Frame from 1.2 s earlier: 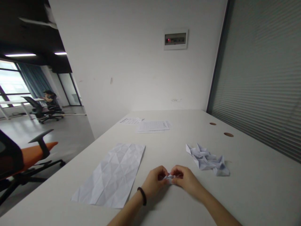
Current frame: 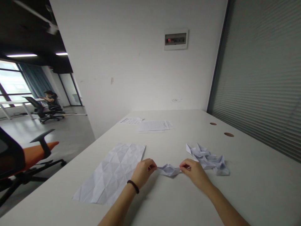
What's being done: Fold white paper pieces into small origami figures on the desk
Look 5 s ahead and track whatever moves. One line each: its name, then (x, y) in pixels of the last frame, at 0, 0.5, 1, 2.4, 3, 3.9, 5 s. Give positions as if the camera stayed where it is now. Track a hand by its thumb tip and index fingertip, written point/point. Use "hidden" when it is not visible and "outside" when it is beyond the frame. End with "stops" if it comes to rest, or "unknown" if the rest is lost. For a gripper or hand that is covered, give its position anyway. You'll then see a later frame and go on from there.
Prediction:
small white origami paper boat: (169, 171) (169, 171) (185, 157) (189, 157) stops
creased white paper sheet: (113, 174) (113, 174) (113, 174) (121, 173) (161, 182) (166, 184) (165, 183)
left hand: (155, 167)/(156, 169) (156, 167)/(157, 168) (156, 164)/(158, 163) (145, 165)/(140, 158) (154, 168)/(152, 161) (161, 175)/(159, 162) (155, 172)/(152, 157)
right hand: (181, 168)/(180, 170) (182, 169)/(181, 171) (192, 160)/(191, 162) (173, 178)/(171, 166) (177, 167)/(176, 158) (171, 176)/(174, 162) (181, 169)/(178, 157)

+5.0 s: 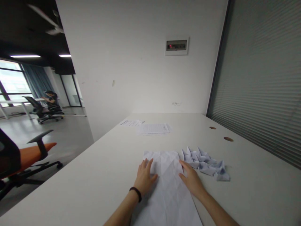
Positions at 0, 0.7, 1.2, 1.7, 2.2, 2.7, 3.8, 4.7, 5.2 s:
left hand: (154, 176)/(152, 160) (149, 167)/(141, 152) (140, 160)/(145, 158) (163, 182)/(161, 167) (161, 182)/(161, 167) unknown
right hand: (181, 173)/(178, 161) (182, 168)/(183, 167) (187, 167)/(182, 168) (171, 185)/(170, 169) (171, 182)/(171, 167) (171, 182)/(172, 167) (181, 175)/(178, 163) (183, 170)/(178, 158) (176, 178)/(168, 169)

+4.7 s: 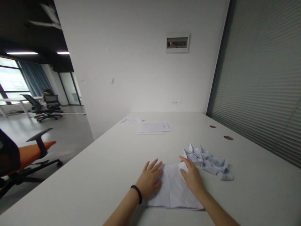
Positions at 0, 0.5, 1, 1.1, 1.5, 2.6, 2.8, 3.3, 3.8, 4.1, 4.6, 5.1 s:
creased white paper sheet: (170, 186) (170, 189) (165, 187) (165, 187) (165, 188) (170, 186) (170, 182) (167, 179) (168, 179) (165, 180) (176, 163) (164, 177)
left hand: (159, 183)/(165, 172) (165, 187)/(170, 173) (154, 176)/(155, 163) (154, 176)/(154, 161) (160, 170)/(156, 152) (175, 208)/(173, 174) (172, 203)/(172, 176) (160, 173)/(162, 178) (154, 182)/(160, 166) (159, 181)/(159, 157) (169, 175)/(168, 172) (150, 157)/(153, 155)
right hand: (183, 169)/(179, 157) (176, 176)/(168, 167) unknown

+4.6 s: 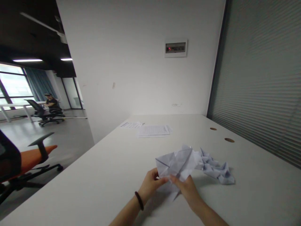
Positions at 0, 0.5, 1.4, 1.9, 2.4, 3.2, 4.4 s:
creased white paper sheet: (175, 166) (164, 182) (168, 176) (168, 175) (172, 183) (169, 187) (170, 184)
left hand: (169, 179)/(168, 176) (149, 161)/(152, 159) (152, 179)/(157, 170) (161, 181)/(162, 175) (160, 181)/(162, 161) (164, 187)/(167, 177) (167, 200)/(161, 163)
right hand: (170, 175)/(170, 168) (184, 187)/(169, 178) (183, 178)/(177, 173) (172, 185)/(170, 173) (179, 173)/(175, 168) (173, 201)/(167, 180) (176, 187)/(170, 166)

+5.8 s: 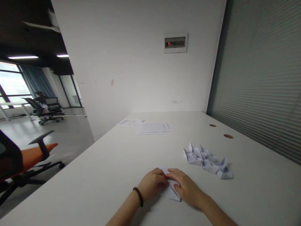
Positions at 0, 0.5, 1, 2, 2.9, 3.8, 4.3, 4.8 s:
creased white paper sheet: (171, 187) (170, 184) (170, 188) (172, 186) (170, 162) (170, 177) (169, 173) (170, 176)
left hand: (164, 184)/(169, 188) (170, 194)/(169, 187) (167, 205)/(172, 183) (160, 179)/(165, 170) (163, 167)/(160, 167) (165, 191)/(168, 178) (164, 175)/(162, 181) (164, 185)/(169, 175)
right hand: (177, 187)/(165, 177) (178, 188)/(173, 191) (175, 185)/(171, 187) (176, 178)/(173, 169) (170, 175)/(169, 166) (181, 184)/(172, 180) (176, 172)/(173, 172) (177, 180)/(169, 172)

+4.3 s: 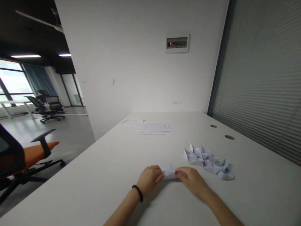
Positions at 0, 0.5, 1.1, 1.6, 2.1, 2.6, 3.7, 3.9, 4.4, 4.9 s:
creased white paper sheet: (170, 173) (170, 176) (171, 177) (169, 178) (171, 181) (171, 181) (170, 175) stops
left hand: (165, 175)/(163, 180) (165, 184)/(169, 175) (164, 174)/(170, 166) (165, 188)/(170, 182) (165, 175)/(166, 176) (168, 179)/(170, 171) (166, 181)/(169, 181) (163, 177)/(166, 176) (165, 179)/(168, 175) (164, 178)/(169, 178)
right hand: (177, 172)/(174, 172) (177, 180)/(170, 172) (178, 172)/(171, 167) (178, 184)/(171, 178) (173, 173)/(174, 181) (172, 179)/(170, 175) (177, 182)/(167, 176) (175, 173)/(169, 165) (171, 178)/(167, 174) (177, 176)/(172, 176)

